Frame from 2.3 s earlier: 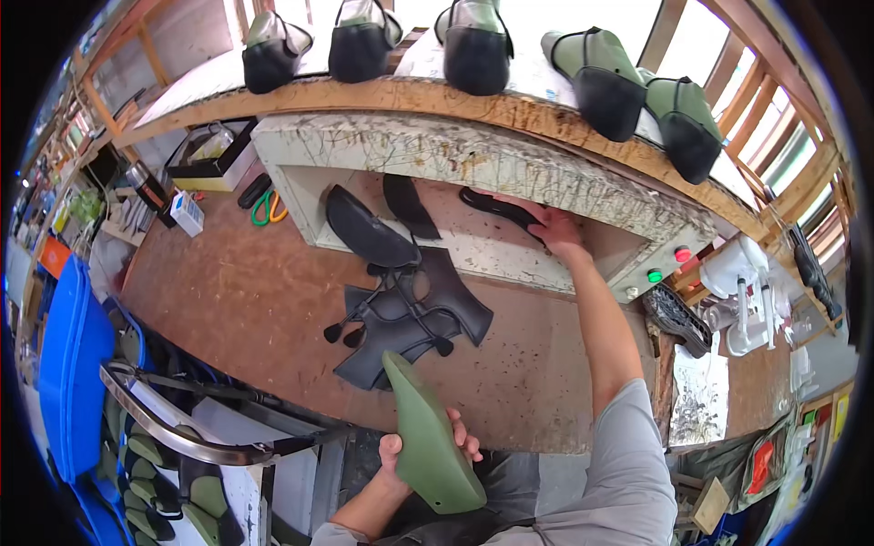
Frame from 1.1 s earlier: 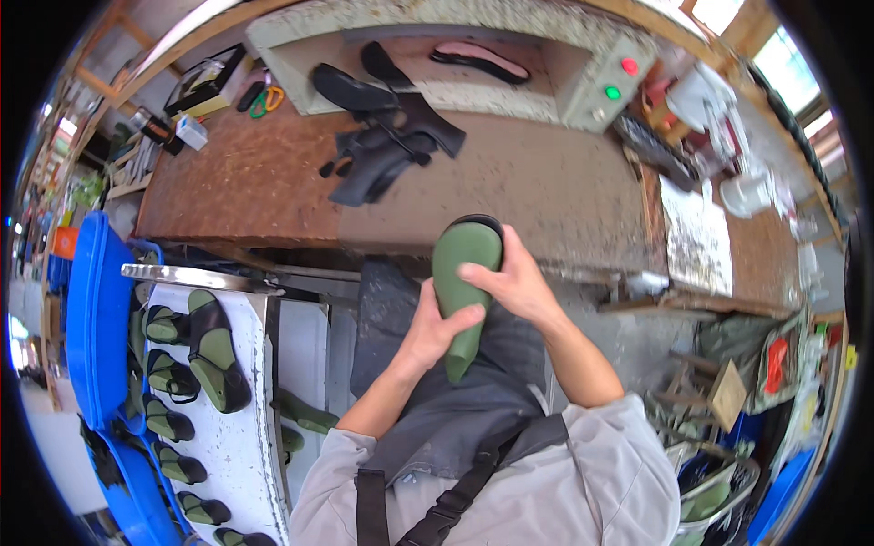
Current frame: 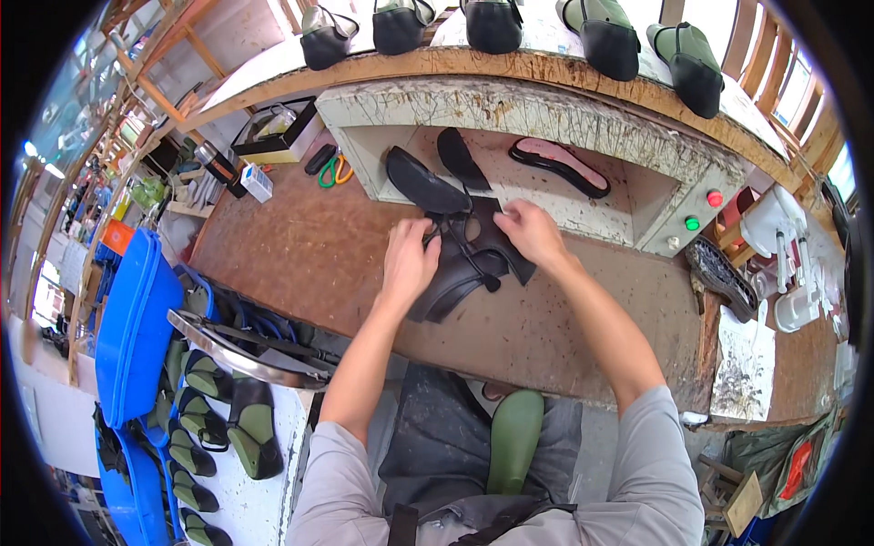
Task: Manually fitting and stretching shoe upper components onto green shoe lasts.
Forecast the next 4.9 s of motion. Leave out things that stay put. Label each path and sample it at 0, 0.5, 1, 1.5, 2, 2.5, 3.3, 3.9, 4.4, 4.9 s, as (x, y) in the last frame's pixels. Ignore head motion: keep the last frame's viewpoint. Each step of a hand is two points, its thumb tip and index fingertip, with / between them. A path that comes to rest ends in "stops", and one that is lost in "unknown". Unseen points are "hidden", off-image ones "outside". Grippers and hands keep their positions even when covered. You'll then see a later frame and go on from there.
black leather shoe upper with strap: (500, 239) (511, 250) (592, 356) (574, 355) (574, 355) (574, 355) (584, 360) (588, 360) (587, 368) (566, 446)
black leather shoe upper with strap: hidden hidden (486, 256) (490, 261) (512, 260) (498, 287) (498, 240) (494, 227) stops
black leather shoe upper with strap: (448, 276) (443, 281) (444, 282) (448, 281) (451, 285) (433, 282) (437, 298) stops
left hand: (439, 241)/(428, 224) (449, 208)/(432, 196) (443, 213)/(438, 205) (463, 199)/(458, 185) (451, 190)/(444, 188) (405, 186)/(394, 184) (460, 182)/(460, 185) (512, 253)/(503, 226) (576, 413)/(566, 397) (567, 477)/(597, 458)
right hand: (496, 220)/(507, 213) (519, 220)/(523, 219) (623, 314)/(634, 305) (474, 205)/(478, 194) (488, 216)/(488, 212) (501, 265)/(507, 258) (582, 371)/(592, 345) (633, 372)/(648, 356) (594, 419)/(605, 395) (636, 457)/(645, 434)

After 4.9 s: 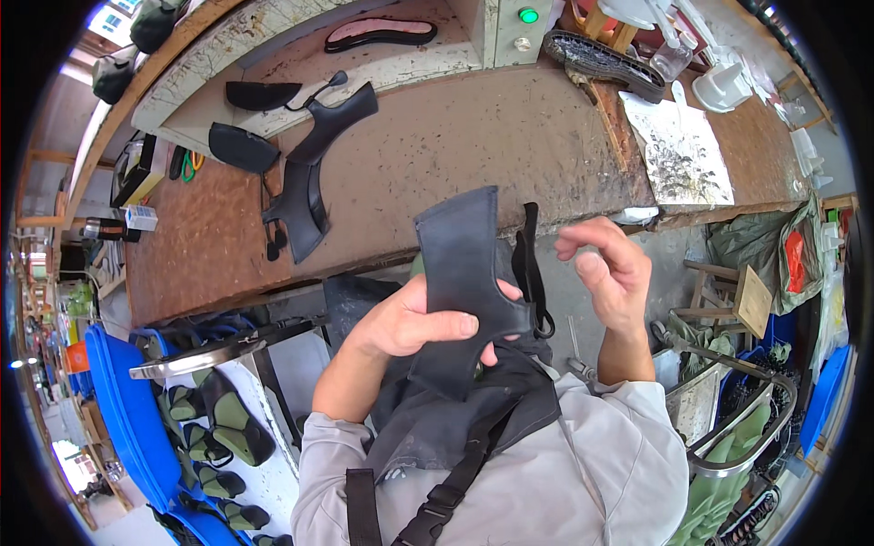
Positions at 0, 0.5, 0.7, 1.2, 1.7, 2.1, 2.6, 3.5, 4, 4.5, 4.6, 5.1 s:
green shoe last: (419, 266) (419, 266) (419, 266) (419, 266) (419, 266) (419, 266) (429, 298) (402, 446) (411, 436) (423, 435) (429, 434) (411, 425)
black leather shoe upper with strap: (464, 289) (476, 338) (461, 298) (463, 279) (506, 295) (446, 311) (447, 309) (424, 435) (427, 434) (442, 444) (449, 441) (441, 386)
left hand: (476, 325)/(511, 290) (459, 329)/(480, 316) (464, 325)/(466, 317) (466, 266)/(474, 251) (461, 350)/(496, 291) (410, 304)/(424, 293) (414, 299)/(417, 292) (373, 400)/(400, 347) (376, 398)/(403, 346) (395, 396)/(401, 364) (398, 390)/(408, 361) (383, 365)/(397, 343)
right hand: (560, 273)/(559, 241) (527, 375)/(512, 320) (550, 373)/(532, 301) (540, 227)/(524, 214) (579, 270)/(574, 257) (479, 276)/(482, 289) (471, 274)/(477, 294) (435, 427)/(439, 415) (442, 427)/(440, 413) (447, 439)/(456, 418) (444, 433)/(453, 397) (417, 361)/(415, 298)

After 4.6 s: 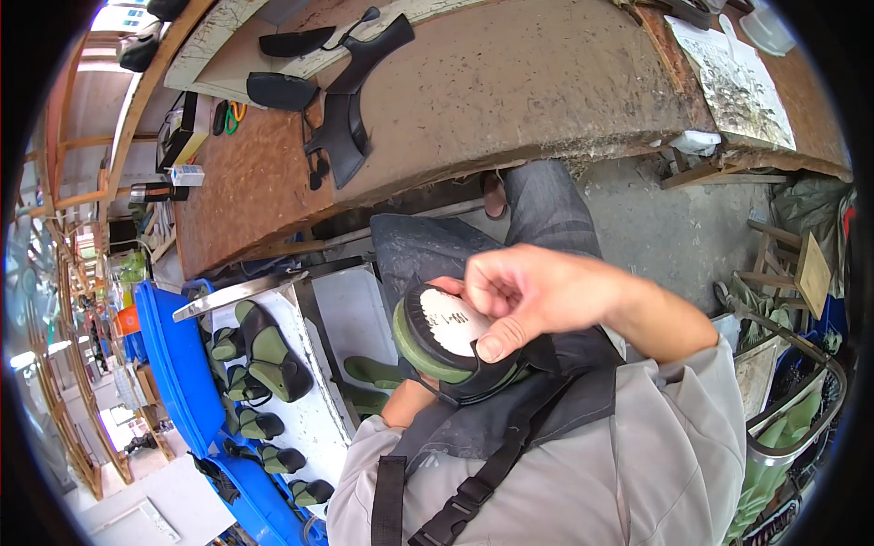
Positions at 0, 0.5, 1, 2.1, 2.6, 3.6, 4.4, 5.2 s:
green shoe last: (451, 341) (277, 310) (422, 344) (501, 368) (470, 358) (458, 367) (325, 388) (328, 363)
black leather shoe upper with strap: (489, 374) (480, 308) (498, 336) (516, 379) (509, 343) (514, 351) (496, 331) (430, 317)
left hand: (437, 312)/(451, 280) (421, 280)/(438, 257) (472, 321)/(467, 312) (517, 361)/(514, 350) (508, 301)/(516, 312) (486, 333)/(516, 286) (453, 307)/(520, 215) (374, 281)/(426, 273)
right hand: (479, 356)/(493, 313) (452, 266)/(453, 199) (511, 295)/(518, 256) (570, 372)/(577, 315) (563, 328)/(567, 280) (561, 322)/(549, 279) (495, 287)/(503, 260) (460, 299)/(477, 310)

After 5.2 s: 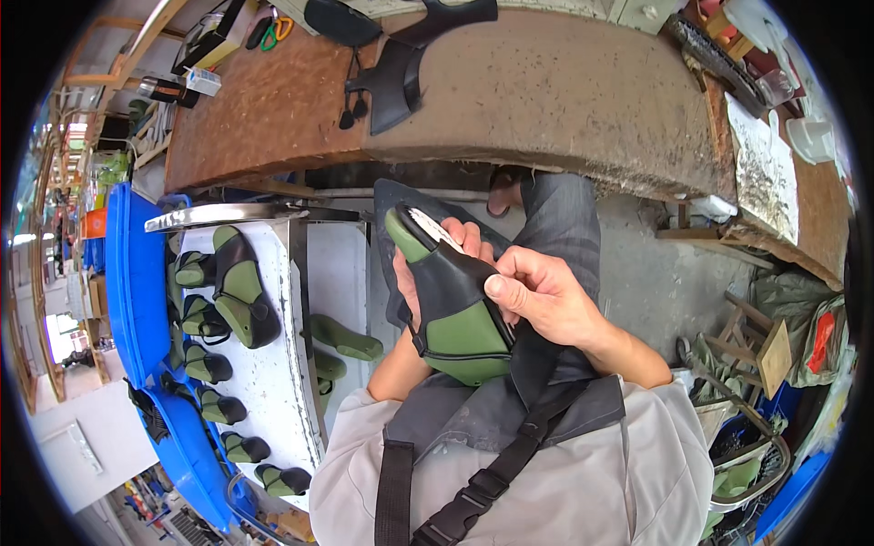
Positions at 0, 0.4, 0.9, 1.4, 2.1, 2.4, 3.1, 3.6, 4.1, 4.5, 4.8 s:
green shoe last: (451, 303) (442, 304) (428, 312) (436, 317) (444, 321) (461, 313) (399, 198) (398, 182) (467, 262) (490, 246) (511, 255)
black leather shoe upper with strap: (451, 289) (449, 295) (442, 326) (447, 325) (464, 343) (477, 328) (370, 179) (409, 180) (522, 289) (503, 154) (418, 135)
left hand: (396, 237)/(454, 244) (387, 256)/(449, 255) (410, 263)/(433, 264) (397, 286)/(439, 266) (407, 317)/(449, 277) (409, 290)/(465, 261) (306, 155)/(345, 127) (324, 132)/(366, 112) (448, 157)/(499, 172) (488, 163)/(523, 169) (447, 145)/(452, 130)
right hand: (493, 278)/(501, 295) (490, 287)/(492, 300) (514, 257)/(500, 268) (484, 302)/(488, 318) (484, 314)/(463, 209) (503, 278)/(469, 212) (587, 222)/(580, 192) (526, 248)/(551, 205) (496, 274)/(477, 248) (503, 267)/(478, 198) (523, 268)/(506, 207)

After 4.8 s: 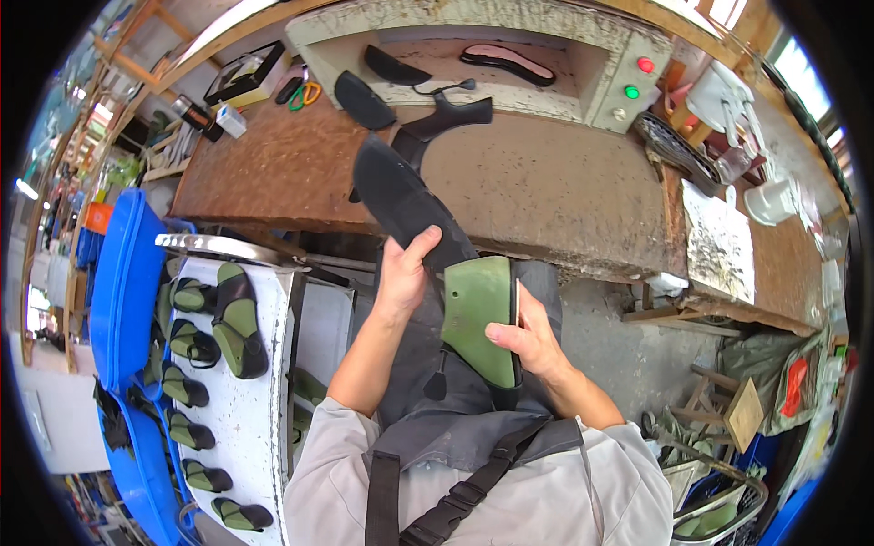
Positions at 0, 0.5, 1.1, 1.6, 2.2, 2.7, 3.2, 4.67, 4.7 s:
green shoe last: (481, 321) (468, 328) (462, 338) (472, 333) (478, 361) (478, 359) (485, 349) stops
black leather shoe upper with strap: (417, 218) (436, 325) (450, 311) (466, 304) (482, 332) (478, 355) (482, 312) (473, 305) (473, 306)
left hand: (437, 230)/(443, 217) (405, 362)/(453, 266) (461, 272)/(479, 283) (470, 264)/(489, 282) (474, 303)/(495, 310) (406, 374)/(426, 253) (464, 281)/(494, 287) (465, 276)/(485, 289) (465, 276)/(485, 290)
right hand: (490, 329)/(479, 283) (452, 329)/(467, 286) (442, 353)/(483, 310) (448, 361)/(496, 314) (477, 404)/(490, 377) (468, 404)/(501, 323) (471, 350)/(500, 297) (482, 331)/(510, 290) (481, 328)/(506, 289)

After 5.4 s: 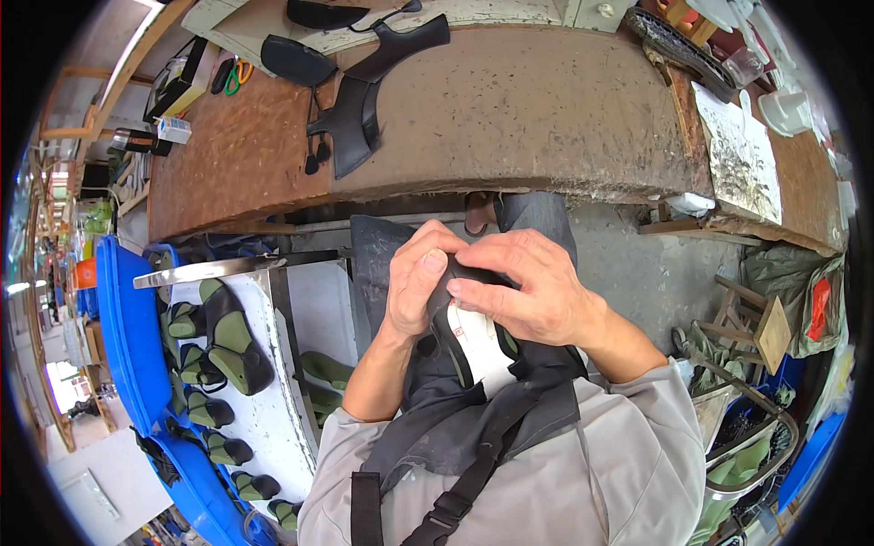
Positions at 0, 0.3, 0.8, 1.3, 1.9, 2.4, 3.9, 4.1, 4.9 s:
green shoe last: (475, 334) (464, 317) (463, 319) (460, 320) (467, 316) (502, 298) (485, 299) (488, 306) (459, 317)
black leather shoe upper with strap: (457, 289) (444, 267) (446, 271) (446, 277) (455, 276) (500, 265) (485, 272) (492, 273) (443, 262)
left hand: (439, 259)/(465, 256) (418, 233)/(454, 242) (411, 230)/(449, 241) (415, 235)/(458, 245) (427, 226)/(463, 239) (476, 211)/(493, 222) (460, 231)/(483, 232) (465, 232)/(486, 232) (399, 251)/(448, 221)
right hand: (472, 301)/(459, 282) (475, 301)/(485, 260) (486, 304)/(491, 290) (492, 320)/(493, 305) (513, 330)/(497, 299) (469, 336)/(505, 324) (478, 336)/(503, 344) (488, 330)/(510, 341) (437, 343)/(436, 264)

